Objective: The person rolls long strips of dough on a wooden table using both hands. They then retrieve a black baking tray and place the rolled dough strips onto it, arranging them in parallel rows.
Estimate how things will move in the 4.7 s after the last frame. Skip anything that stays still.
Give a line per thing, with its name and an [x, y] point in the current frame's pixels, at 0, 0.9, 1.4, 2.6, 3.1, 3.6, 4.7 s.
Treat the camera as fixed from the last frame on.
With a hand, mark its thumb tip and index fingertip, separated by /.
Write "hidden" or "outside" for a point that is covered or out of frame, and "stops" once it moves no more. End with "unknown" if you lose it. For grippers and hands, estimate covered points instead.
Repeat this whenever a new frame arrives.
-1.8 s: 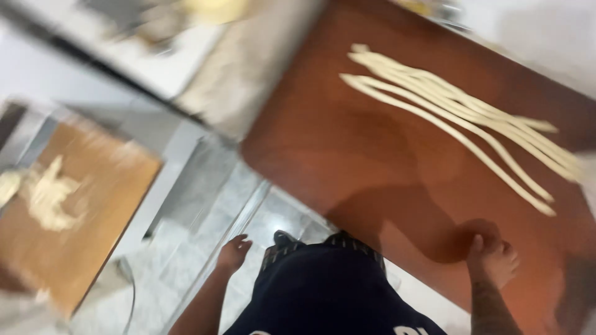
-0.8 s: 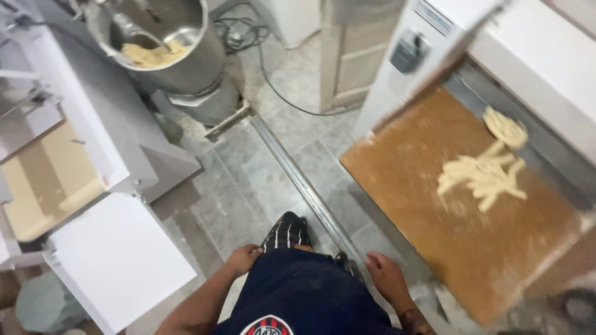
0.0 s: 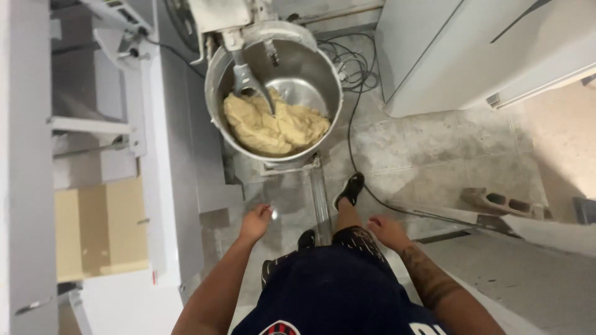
black baking tray: hidden hidden hidden outside outside outside [483, 142]
right hand: [366, 222]/[369, 219] [530, 123]/[519, 133] outside/[576, 200] outside outside outside [489, 102]/[477, 104]

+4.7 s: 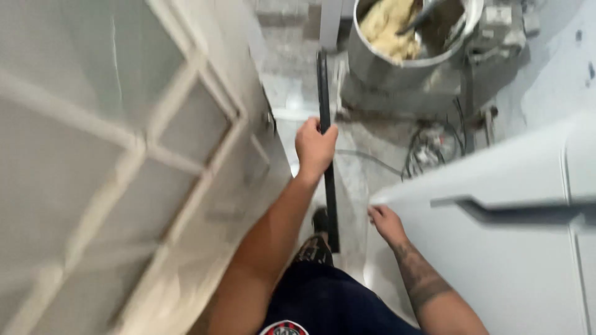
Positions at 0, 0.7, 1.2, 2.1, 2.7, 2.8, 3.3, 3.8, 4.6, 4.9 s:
black baking tray: [328, 154] [279, 31] outside outside outside outside outside stops
left hand: [334, 133]/[327, 134] outside outside outside outside outside outside outside outside outside
right hand: [367, 212]/[368, 210] [364, 28]/[360, 32] outside outside outside outside outside outside outside outside

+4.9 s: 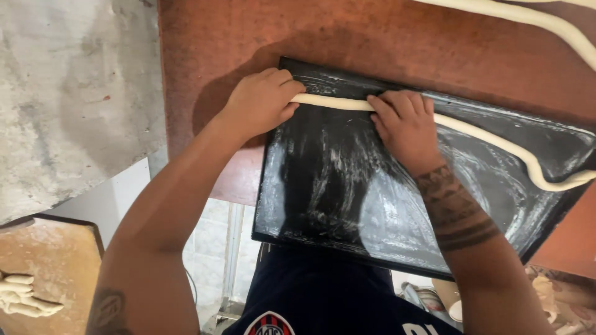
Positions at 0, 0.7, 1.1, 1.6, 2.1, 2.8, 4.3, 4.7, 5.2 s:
long dough strip: [442, 121] [432, 116] [436, 117] [434, 111] [440, 115] [441, 112] [448, 113] [444, 113] [438, 112]
long dough strip: [512, 13] [512, 13] [512, 13] [512, 13] [512, 13] [512, 13] [512, 13] [512, 13] [486, 4]
left hand: [298, 106]/[296, 91] [297, 88]/[298, 78] [290, 86]/[290, 74] [290, 85]/[291, 76] [355, 99]/[362, 88] [470, 117]/[489, 114] [427, 145]/[447, 111] [344, 116]/[337, 77] outside
right hand: [376, 114]/[374, 100] [388, 102]/[389, 92] [400, 109]/[400, 97] [455, 126]/[461, 113] [505, 165]/[534, 151] [582, 148]/[586, 140] [446, 147]/[473, 113] [429, 138]/[458, 111] [578, 54]/outside

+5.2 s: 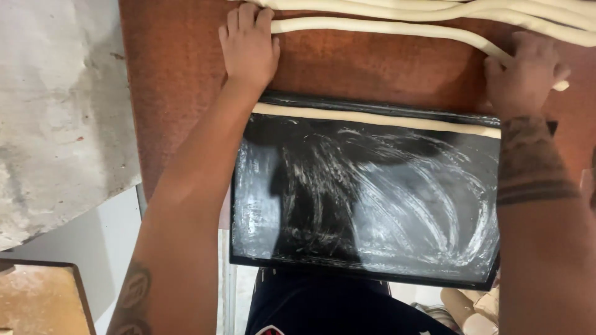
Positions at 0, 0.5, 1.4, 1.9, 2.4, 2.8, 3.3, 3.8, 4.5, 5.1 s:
long dough strip: [386, 120] [386, 120] [386, 120] [386, 120] [386, 120] [386, 120] [386, 120] [386, 120] [398, 123] [402, 122]
long dough strip: [400, 28] [423, 63] [375, 150] [362, 150] [368, 145] [382, 149] [396, 144] stops
left hand: [274, 38]/[268, 12] [283, 49]/[291, 51] [244, 138]/[247, 129] [250, 138]/[246, 131] [254, 140]/[250, 121] [367, 154]/[378, 142] [386, 145]/[394, 143] [431, 153]/[445, 146] [457, 141]/[468, 132] [448, 158]/[455, 147]
right hand: [494, 59]/[514, 39] [529, 75]/[559, 64] [330, 147]/[324, 131] [339, 141]/[332, 133] [410, 168]/[422, 149] [461, 188]/[477, 170] [491, 170]/[506, 157] [509, 167]/[518, 160] [537, 143]/[558, 129] [512, 171]/[520, 154]

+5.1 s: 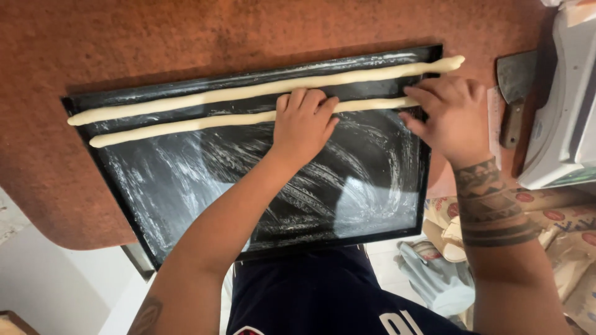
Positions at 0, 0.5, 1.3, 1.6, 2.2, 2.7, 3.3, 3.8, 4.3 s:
long dough strip: [265, 117] [261, 117] [261, 117] [261, 117] [263, 117] [263, 116] [262, 116] [260, 117] [251, 122]
left hand: [334, 116]/[335, 102] [325, 85]/[330, 73] [368, 108]/[370, 79] [355, 123]/[350, 83] [331, 107]/[333, 101] [366, 122]/[362, 104] [326, 135]/[327, 105] [323, 142]/[322, 107] [240, 148]/[220, 117]
right hand: [403, 113]/[410, 92] [414, 76]/[413, 63] [424, 85]/[419, 62] [382, 98]/[394, 64] [409, 107]/[409, 92] [414, 99]/[412, 84] [354, 124]/[361, 97] [328, 135]/[335, 102] [231, 163]/[230, 119]

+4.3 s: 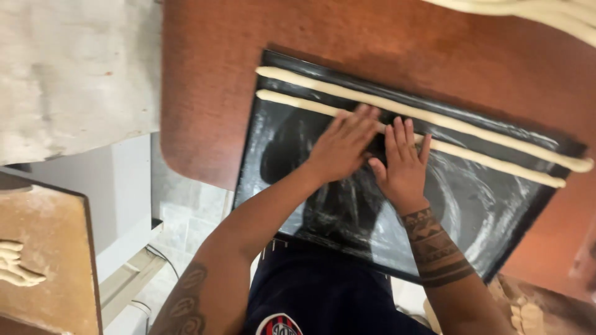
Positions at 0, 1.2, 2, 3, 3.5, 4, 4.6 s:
long dough strip: hidden outside outside [478, 121] outside [418, 179] [396, 172]
left hand: [371, 152]/[379, 120] outside outside [465, 230]/[497, 233] [411, 152]/[418, 136] [295, 163]/[309, 147] [270, 138]/[271, 130]
right hand: [370, 160]/[389, 126] [584, 50]/outside [537, 39]/[558, 16] [515, 29]/[517, 19] unknown

